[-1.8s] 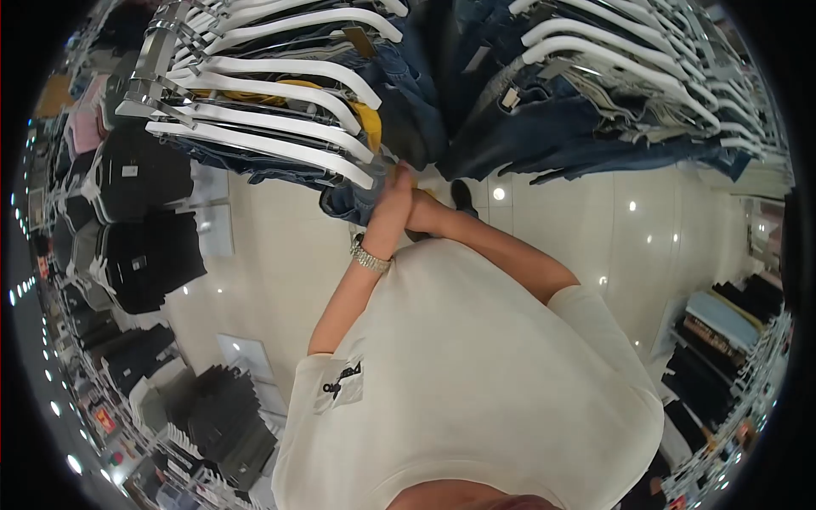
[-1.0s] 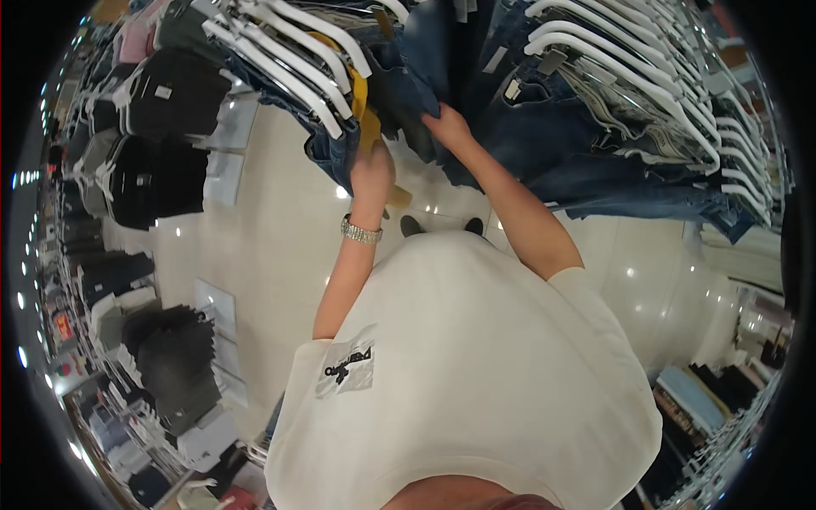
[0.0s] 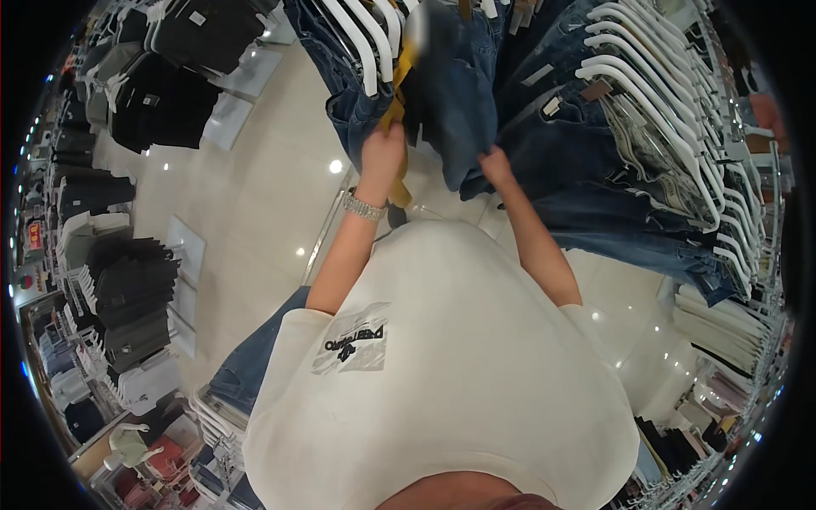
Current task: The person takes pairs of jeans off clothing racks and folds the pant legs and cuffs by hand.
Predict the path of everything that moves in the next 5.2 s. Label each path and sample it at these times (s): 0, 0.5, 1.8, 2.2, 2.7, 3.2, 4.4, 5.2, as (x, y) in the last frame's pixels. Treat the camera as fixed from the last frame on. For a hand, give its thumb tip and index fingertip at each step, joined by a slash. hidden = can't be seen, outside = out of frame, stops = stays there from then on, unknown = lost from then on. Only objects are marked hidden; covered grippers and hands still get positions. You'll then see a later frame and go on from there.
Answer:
medium-blue jeans on a white clip hanger: (455, 102) (451, 111) (455, 105) (443, 78) (434, 90) (448, 72) (556, 234) (592, 345)
left hand: (395, 118)/(392, 114) (397, 120)/(386, 111) (399, 117)/(399, 122) (394, 118)/(392, 118) (399, 119)/(397, 125) (408, 122)/(405, 126) (404, 144)/(412, 140) (459, 212)/(465, 186)
right hand: (479, 155)/(479, 145) (466, 187)/(465, 183) (472, 198)/(471, 188) (502, 29)/(494, 13) outside outside (647, 309)/(648, 318) (631, 440)/(635, 440)

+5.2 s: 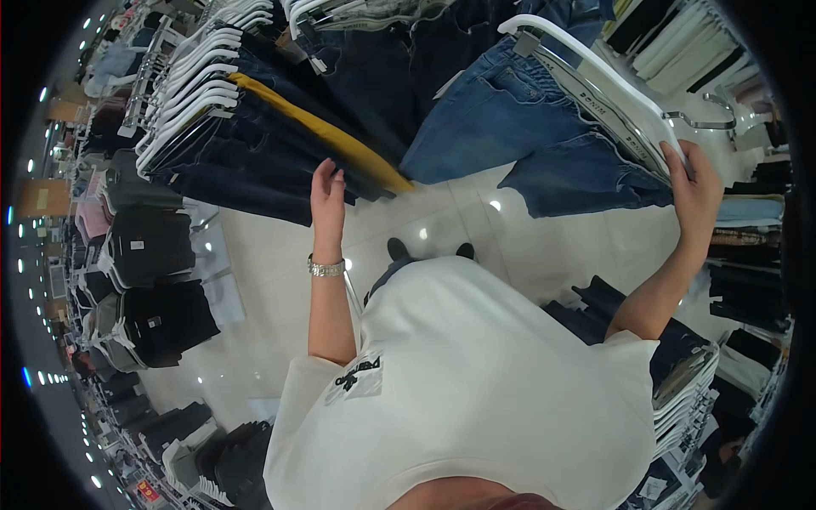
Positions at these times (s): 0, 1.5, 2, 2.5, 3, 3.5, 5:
medium-blue jeans on a white clip hanger: (523, 134) (392, 156) (398, 94) (397, 78) (397, 89) (399, 92) (436, 108)
left hand: (339, 174)/(331, 159) (347, 217)/(352, 214) (371, 193)/(374, 191) (380, 186)/(380, 186) (380, 188)/(380, 187) (375, 203)/(375, 203) (387, 217)/(389, 213)
right hand: (666, 145)/(674, 145) (444, 8)/outside outside outside outside outside (483, 176)/(487, 176)

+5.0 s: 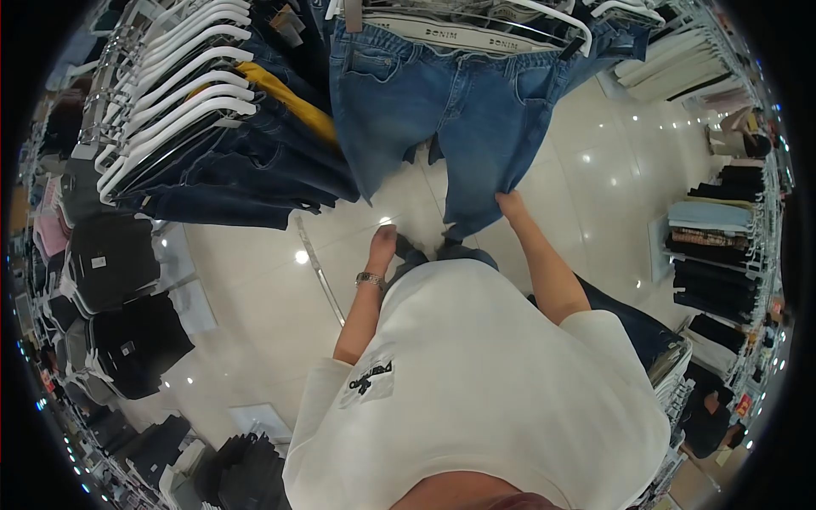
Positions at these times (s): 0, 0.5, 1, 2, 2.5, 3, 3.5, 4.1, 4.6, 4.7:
medium-blue jeans on a white clip hanger: (446, 115) (450, 124) (502, 146) (505, 150) (521, 160) (535, 160) (521, 162) (533, 172) (538, 173) (541, 176)
left hand: (393, 231)/(393, 225) (454, 215)/(453, 215) (516, 259)/(516, 266) (488, 236)/(488, 230) (493, 228)/(495, 219) (507, 232)/(510, 222) (483, 230)/(490, 219) (499, 237)/(500, 226) stops
right hand: (496, 193)/(496, 191) (490, 234)/(476, 224) (554, 235)/(541, 229) (546, 230)/(538, 230) (575, 215)/(556, 211) (587, 214)/(565, 203) (545, 245)/(528, 232) (580, 212)/(557, 207) (592, 205)/(566, 200) (593, 210)/(566, 202)

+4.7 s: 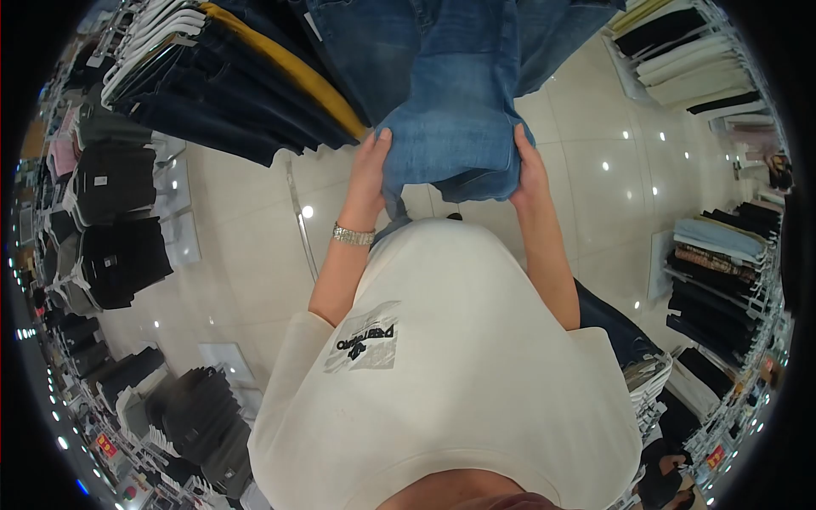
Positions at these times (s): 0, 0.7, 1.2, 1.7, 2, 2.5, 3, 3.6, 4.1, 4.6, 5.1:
left hand: (387, 130)/(400, 126) (363, 136)/(396, 133) (364, 146)/(393, 135) (388, 144)/(401, 139) (375, 145)/(385, 140) (380, 143)/(398, 137) (400, 153)/(414, 150) (412, 160)/(423, 159) (392, 149)/(401, 147) (404, 167)/(384, 147) (445, 181)/(445, 150)
right hand: (521, 126)/(495, 122) (478, 144)/(465, 138) (513, 130)/(486, 124) (472, 158)/(461, 149) (483, 151)/(472, 150) (505, 128)/(482, 130) (506, 131)/(478, 129) (480, 153)/(470, 148) (486, 146)/(476, 148) (485, 146)/(471, 146) (465, 139)/(457, 140)

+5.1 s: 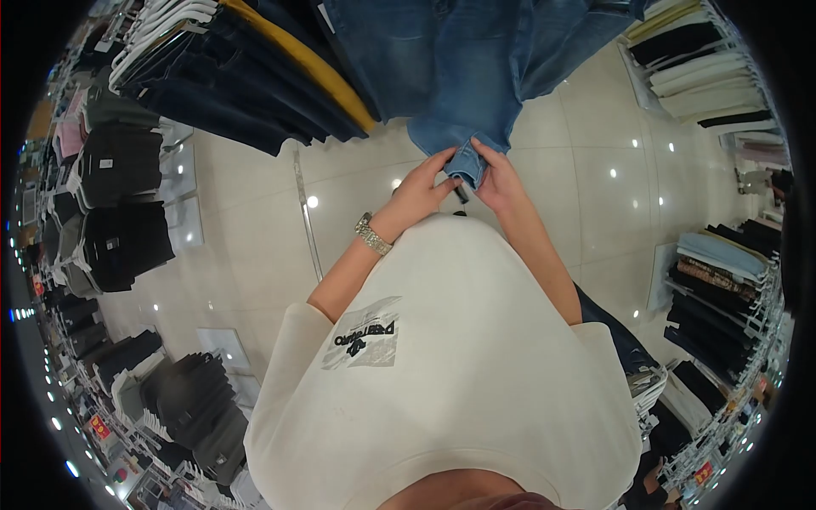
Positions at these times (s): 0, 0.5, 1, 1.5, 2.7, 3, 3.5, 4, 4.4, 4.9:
left hand: (454, 182)/(455, 151) (443, 163)/(445, 162) (449, 166)/(447, 169) (412, 135)/(426, 143) (435, 156)/(437, 152) (448, 177)/(444, 167) (425, 177)/(419, 174) (383, 145)/(392, 140) (388, 135)/(400, 133) (401, 127)/(417, 129)
right hand: (476, 141)/(468, 142) (477, 139)/(465, 126) (467, 146)/(456, 149) (499, 134)/(483, 134) (467, 147)/(460, 153) (473, 140)/(464, 148) (514, 130)/(501, 129) (513, 133)/(502, 135) (523, 133)/(511, 136) (523, 136)/(508, 132)

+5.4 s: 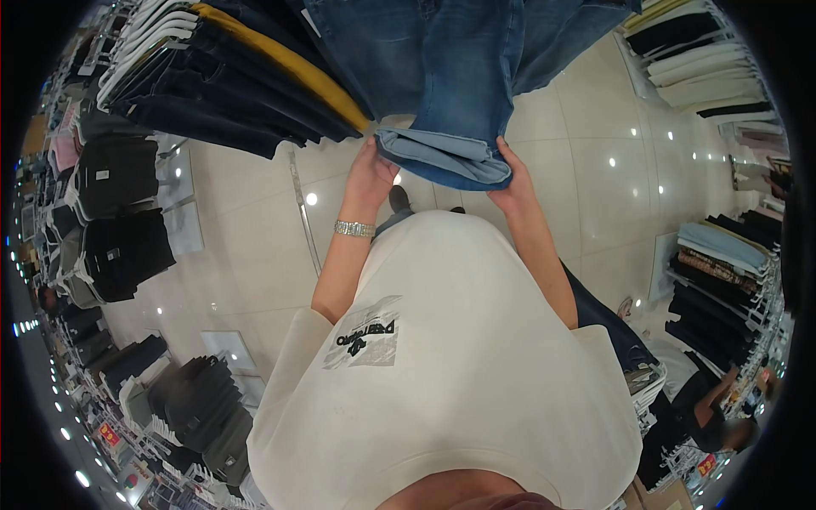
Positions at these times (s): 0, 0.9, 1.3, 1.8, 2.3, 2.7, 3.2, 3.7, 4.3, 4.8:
medium-blue jeans on a white clip hanger: (449, 70) (444, 72) (448, 70) (446, 68) (447, 72) (446, 71) (444, 75) (445, 76) (425, 38) (414, 33)
left hand: (372, 138)/(384, 132) (368, 135)/(381, 137) (386, 145)/(399, 142) (409, 151)/(411, 143) (389, 160)/(388, 154) (386, 187)/(387, 178) (386, 197)/(390, 188) (393, 190)/(400, 173) (347, 85)/(344, 75) (346, 29)/(333, 22)
right hand: (500, 139)/(482, 138) (517, 133)/(502, 134) (508, 136)/(489, 133) (494, 148)/(487, 139) (489, 179)/(490, 173) (487, 189)/(484, 182) (493, 198)/(484, 192) (489, 189)/(482, 181) (497, 213)/(494, 210) (490, 251)/(487, 248)

